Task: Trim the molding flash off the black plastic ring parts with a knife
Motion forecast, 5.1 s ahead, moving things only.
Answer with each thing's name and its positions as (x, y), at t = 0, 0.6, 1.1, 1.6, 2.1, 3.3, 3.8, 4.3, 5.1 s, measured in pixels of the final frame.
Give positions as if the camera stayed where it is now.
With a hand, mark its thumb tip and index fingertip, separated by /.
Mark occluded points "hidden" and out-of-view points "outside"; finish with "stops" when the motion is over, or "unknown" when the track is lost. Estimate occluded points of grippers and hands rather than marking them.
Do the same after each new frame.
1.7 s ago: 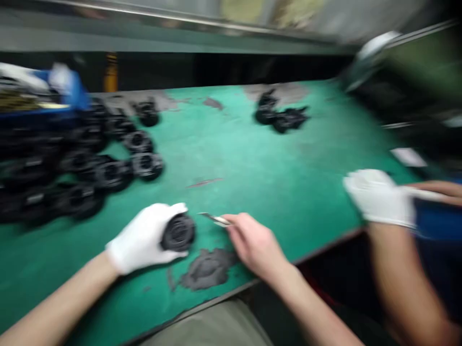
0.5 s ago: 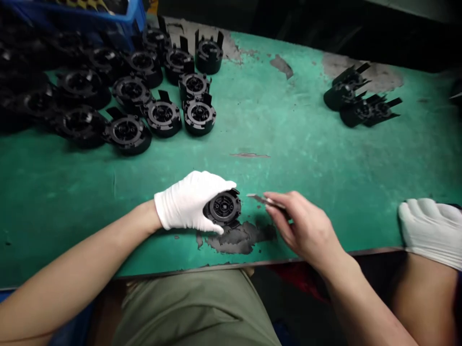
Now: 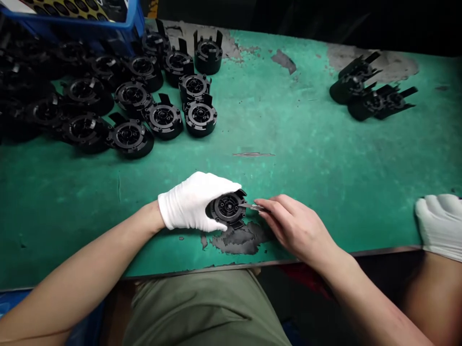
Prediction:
small metal trimming knife: (258, 208) (254, 206) (253, 207) (252, 214) (249, 220) (249, 222) (250, 223) (249, 223) (252, 217)
left hand: (227, 225)/(244, 190) (228, 225)/(242, 188) (227, 224)/(240, 191) (229, 231)/(236, 192) (227, 228)/(240, 190) (229, 237)/(235, 202) (230, 235)/(236, 201) (231, 237)/(235, 203) (228, 235)/(236, 198)
right hand: (264, 212)/(257, 203) (262, 212)/(254, 203) (272, 213)/(254, 206) (259, 222)/(255, 211) (257, 233)/(247, 212) (259, 235)/(249, 216) (260, 233)/(252, 216) (265, 234)/(250, 214) (268, 226)/(252, 212)

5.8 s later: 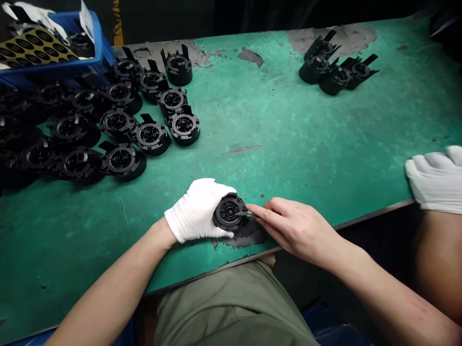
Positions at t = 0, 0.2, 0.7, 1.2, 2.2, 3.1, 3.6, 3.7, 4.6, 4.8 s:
black plastic ring part: (230, 211) (229, 212) (228, 206) (228, 199) (223, 199) (227, 206) stops
small metal trimming knife: (251, 214) (251, 212) (257, 205) (254, 196) (246, 203) (250, 198) (245, 197) (246, 197) (245, 199) (246, 201)
left hand: (236, 233)/(234, 200) (236, 233)/(234, 199) (236, 233)/(232, 186) (234, 220)/(227, 178) (237, 226)/(223, 178) (234, 239)/(237, 181) (231, 230)/(236, 181) stops
right hand: (262, 218)/(248, 206) (264, 211)/(252, 201) (263, 211)/(253, 196) (263, 202)/(253, 189) (254, 209)/(247, 200) (260, 200)/(248, 191) (258, 195)/(244, 190) (260, 194)/(245, 190) (268, 197)/(250, 193) (271, 200)/(250, 195)

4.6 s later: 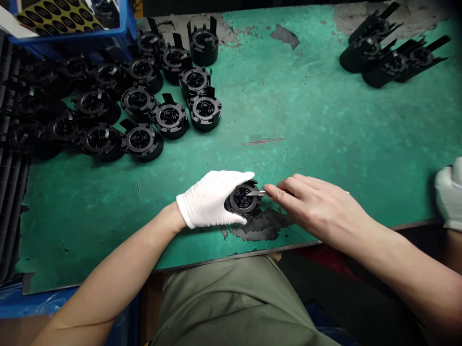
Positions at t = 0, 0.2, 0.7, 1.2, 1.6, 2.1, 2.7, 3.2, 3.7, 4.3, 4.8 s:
small metal trimming knife: (263, 193) (265, 196) (264, 200) (263, 202) (266, 201) (264, 202) (265, 204) (279, 208) (271, 201) stops
left hand: (245, 220)/(256, 176) (245, 221)/(256, 177) (244, 220)/(256, 177) (245, 220)/(255, 177) (246, 220)/(255, 177) (245, 220)/(256, 177) (246, 220)/(255, 177) (247, 213)/(251, 166) (253, 229)/(253, 181) (253, 215)/(253, 192) (253, 215)/(254, 190)
right hand: (289, 194)/(269, 188) (293, 197)/(270, 190) (292, 209)/(270, 195) (288, 211)/(268, 197) (279, 209)/(270, 196) (276, 210)/(268, 197) (283, 213)/(268, 200) (283, 218)/(274, 203) (280, 209)/(275, 197) (290, 206)/(276, 196) (295, 208)/(274, 198)

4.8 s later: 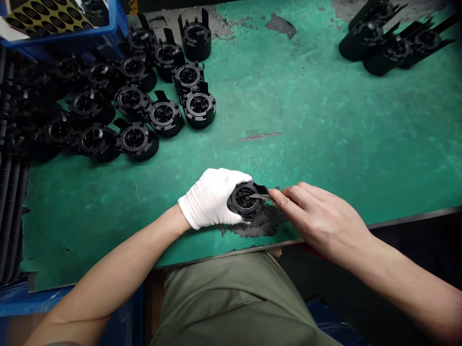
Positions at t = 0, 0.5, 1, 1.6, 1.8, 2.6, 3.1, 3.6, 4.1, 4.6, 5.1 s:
black plastic ring part: (246, 198) (246, 198) (246, 201) (247, 203) (247, 203) (236, 194) (236, 194) (236, 195) (236, 195) (237, 194) (240, 203)
small metal trimming knife: (267, 197) (264, 208) (271, 200) (267, 203) (268, 203) (263, 196) (257, 195) (256, 197) (257, 195) (257, 202) (261, 204)
left hand: (250, 211)/(250, 186) (250, 211)/(251, 186) (251, 227)/(222, 205) (252, 229)/(259, 183) (252, 228)/(259, 185) (249, 226)/(232, 176) (251, 221)/(237, 180) (252, 219)/(238, 182) (253, 222)/(237, 184) (252, 221)/(237, 180) (245, 238)/(249, 183)
right hand: (292, 202)/(270, 193) (295, 210)/(271, 201) (279, 209)/(272, 197) (281, 210)/(273, 198) (287, 209)/(274, 200) (271, 205)/(265, 194) (265, 203)/(260, 191) (264, 202)/(259, 191) (276, 201)/(260, 191) (277, 206)/(263, 196) (269, 209)/(264, 197)

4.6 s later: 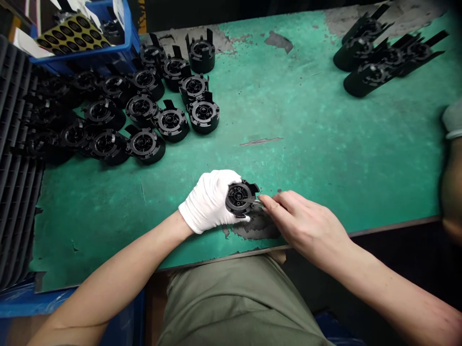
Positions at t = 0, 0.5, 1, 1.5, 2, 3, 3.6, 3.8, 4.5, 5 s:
black plastic ring part: (240, 197) (244, 205) (245, 205) (246, 206) (240, 198) (246, 206) (246, 207) (246, 205) (246, 204) (242, 198)
small metal trimming knife: (260, 204) (265, 206) (264, 211) (263, 211) (279, 221) (263, 215) (272, 212) (269, 214) (262, 219) (265, 215)
left hand: (256, 223)/(240, 183) (249, 240)/(252, 185) (249, 225)/(258, 186) (249, 224)/(256, 185) (248, 220)/(239, 175) (263, 235)/(248, 190) (263, 228)/(248, 192) (265, 229)/(248, 188) (269, 220)/(249, 200) (270, 225)/(244, 188)
right hand: (280, 208)/(266, 198) (272, 211)/(267, 199) (283, 221)/(269, 207) (290, 221)/(269, 208) (282, 227)/(272, 210) (267, 223)/(263, 206) (275, 221)/(269, 205) (274, 224)/(267, 212) (263, 226)/(255, 223) (267, 218)/(264, 224)

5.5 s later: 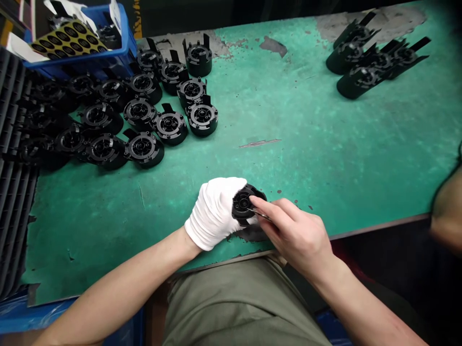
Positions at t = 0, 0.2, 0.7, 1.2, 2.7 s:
small metal trimming knife: (264, 217) (261, 211) (279, 213) (261, 209) (282, 218)
left hand: (265, 213)/(248, 196) (259, 209)/(248, 193) (260, 217)/(236, 173) (257, 214)/(239, 176) (262, 223)/(240, 176)
right hand: (263, 212)/(253, 201) (260, 204)/(250, 200) (264, 211)/(264, 212) (256, 210)/(247, 198) (275, 215)/(266, 222)

